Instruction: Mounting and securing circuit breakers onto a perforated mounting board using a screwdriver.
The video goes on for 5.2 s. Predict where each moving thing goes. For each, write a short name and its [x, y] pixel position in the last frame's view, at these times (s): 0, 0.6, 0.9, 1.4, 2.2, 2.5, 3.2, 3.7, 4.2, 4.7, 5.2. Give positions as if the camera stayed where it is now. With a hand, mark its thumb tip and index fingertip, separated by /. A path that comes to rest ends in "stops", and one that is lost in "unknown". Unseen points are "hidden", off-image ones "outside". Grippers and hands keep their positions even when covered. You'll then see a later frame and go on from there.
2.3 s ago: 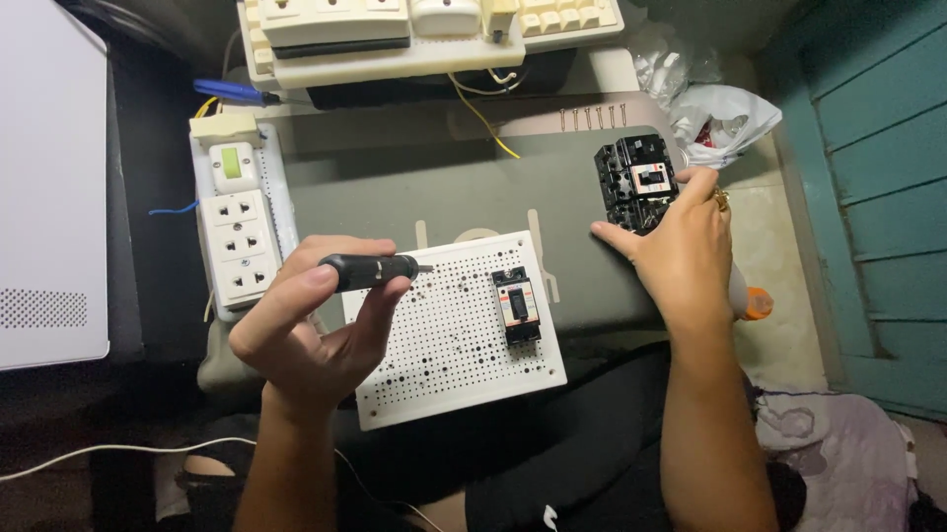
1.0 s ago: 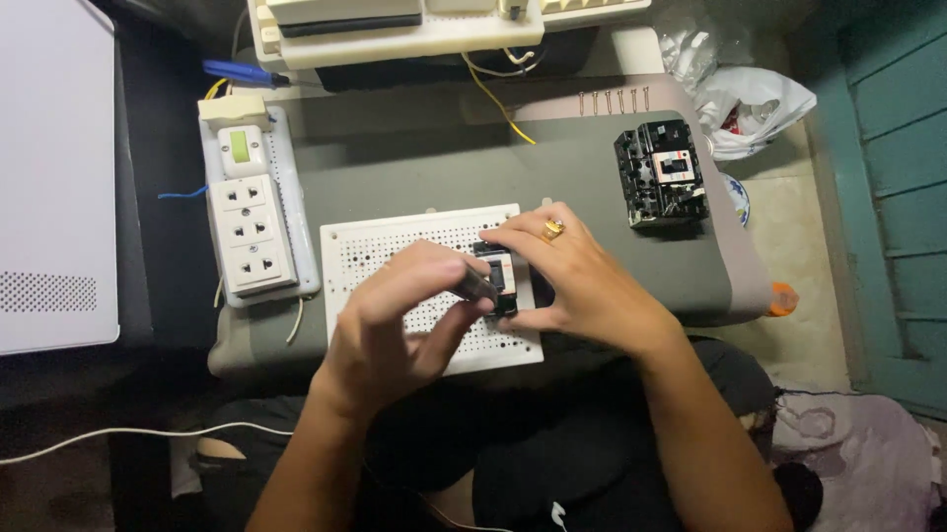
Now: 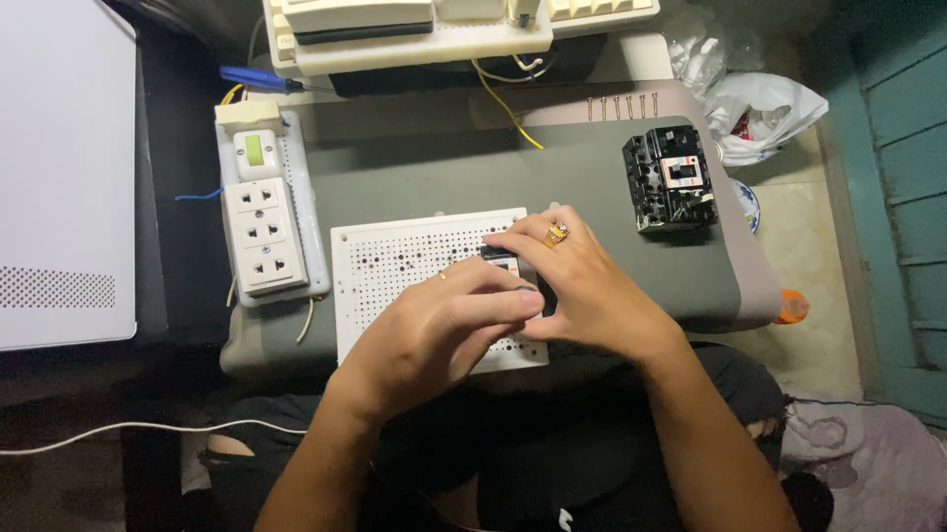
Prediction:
black screwdriver: [528, 299] [522, 308] [529, 308] [521, 297] [529, 305] [533, 305] [529, 307] [530, 303] [511, 311] [522, 306] [530, 304]
left hand: [517, 335]/[525, 301] [531, 332]/[522, 309] [525, 338]/[527, 318] [518, 331]/[515, 303] [520, 334]/[521, 304] [521, 335]/[524, 306] [521, 337]/[521, 317] [519, 334]/[524, 309] [526, 335]/[509, 318] [523, 333]/[510, 314] [521, 336]/[522, 311]

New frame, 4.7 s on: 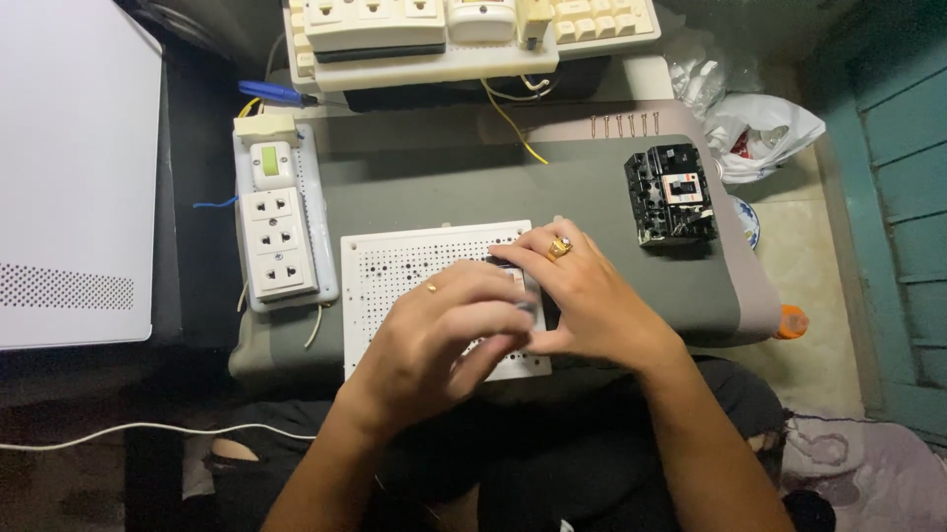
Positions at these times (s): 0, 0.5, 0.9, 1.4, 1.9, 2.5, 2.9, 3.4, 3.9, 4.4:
black screwdriver: [528, 312] [536, 309] [522, 301] [517, 297] [510, 297] [534, 305] [513, 304] [515, 291] [485, 305] [402, 307]
left hand: [528, 338]/[517, 318] [526, 340]/[528, 315] [527, 328]/[519, 302] [517, 321]/[500, 291] [509, 322]/[495, 292] [512, 336]/[528, 309] [520, 329]/[514, 304] [513, 316]/[500, 286] [498, 328]/[455, 306] [423, 322]/[330, 333]
right hand: [522, 338]/[494, 257] [519, 339]/[493, 251] [518, 336]/[492, 247] [519, 336]/[491, 248] [516, 334]/[489, 247] [520, 339]/[490, 250] [517, 339]/[490, 248] [515, 335]/[490, 246] [517, 326]/[515, 296] [595, 158]/[602, 154]

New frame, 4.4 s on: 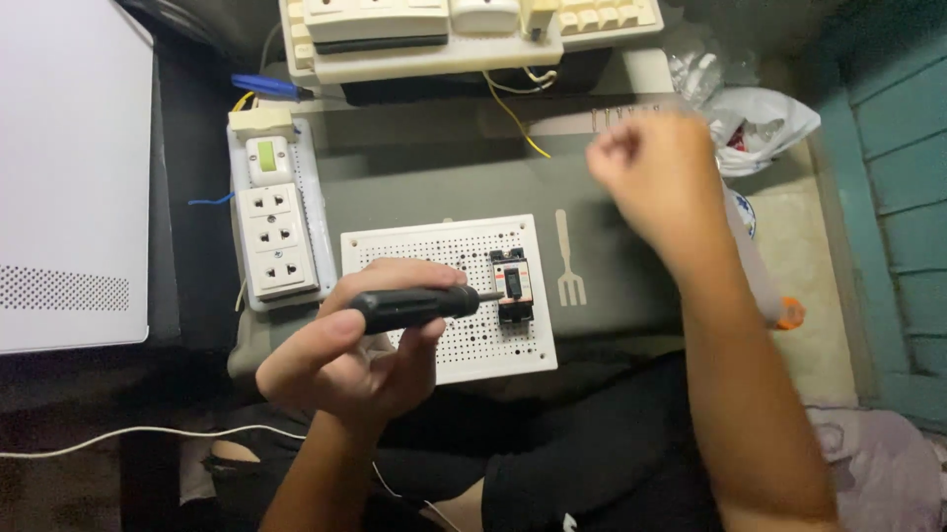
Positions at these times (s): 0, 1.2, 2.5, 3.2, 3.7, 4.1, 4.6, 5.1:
black screwdriver: [420, 306] [410, 288] [500, 245] [517, 233] [519, 250] [534, 247] [520, 247] [515, 250]
left hand: [440, 321]/[348, 334] [434, 296]/[353, 294] [503, 271]/[490, 240] [512, 261]/[511, 220] [523, 261]/[508, 234] [532, 261]/[528, 230] [527, 257]/[518, 226] [526, 263]/[515, 237]
right hand: [603, 155]/[610, 151] [596, 135]/[619, 143] [514, 350]/[501, 254] [511, 347]/[504, 246] [513, 349]/[498, 253] [516, 350]/[501, 251] [509, 353]/[499, 253] [506, 348]/[498, 257]

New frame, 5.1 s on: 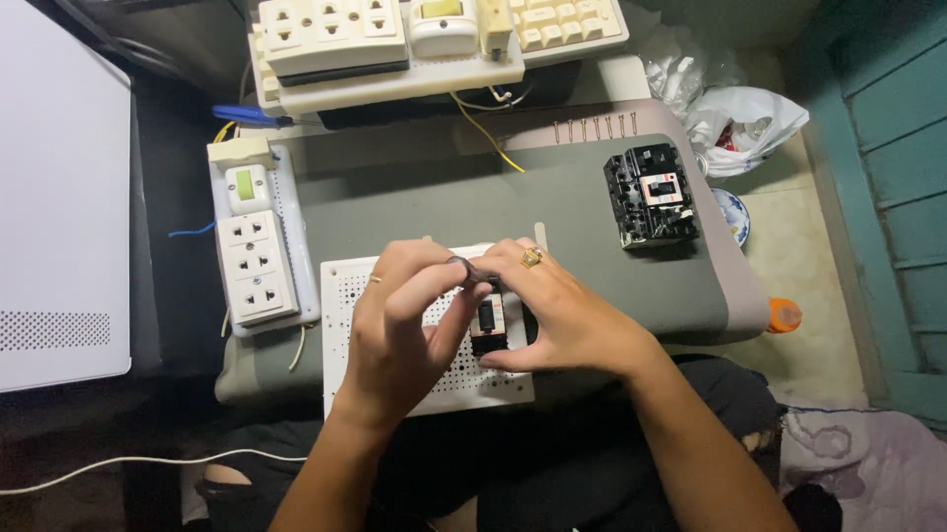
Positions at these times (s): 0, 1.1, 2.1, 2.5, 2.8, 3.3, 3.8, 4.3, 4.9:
left hand: [482, 283]/[461, 260] [476, 285]/[453, 264] [472, 286]/[447, 274] [472, 288]/[460, 271] [472, 285]/[452, 266] [480, 285]/[465, 267] [479, 281]/[458, 268] stops
right hand: [481, 366]/[466, 274] [480, 363]/[467, 274] [474, 364]/[465, 277] [474, 344]/[468, 276] [499, 292]/[469, 272] [505, 274]/[470, 271] [508, 274]/[467, 263] [500, 278]/[467, 270] [501, 283]/[463, 262]

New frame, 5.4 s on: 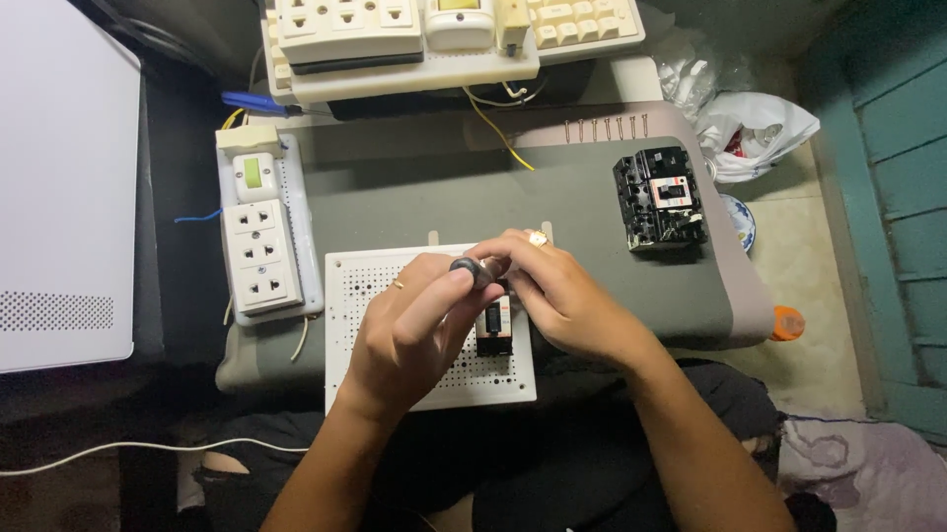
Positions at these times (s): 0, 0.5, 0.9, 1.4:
black screwdriver: [472, 273] [456, 296] [398, 301] [375, 313]
long metal screw: hidden [501, 280] [559, 132] hidden
left hand: [493, 276]/[468, 265] [485, 305]/[432, 306] [438, 307]/[344, 329] [422, 317]/[319, 347]
right hand: [511, 272]/[465, 255] [492, 283]/[476, 249] [565, 146]/[566, 137] [563, 129]/[572, 121]

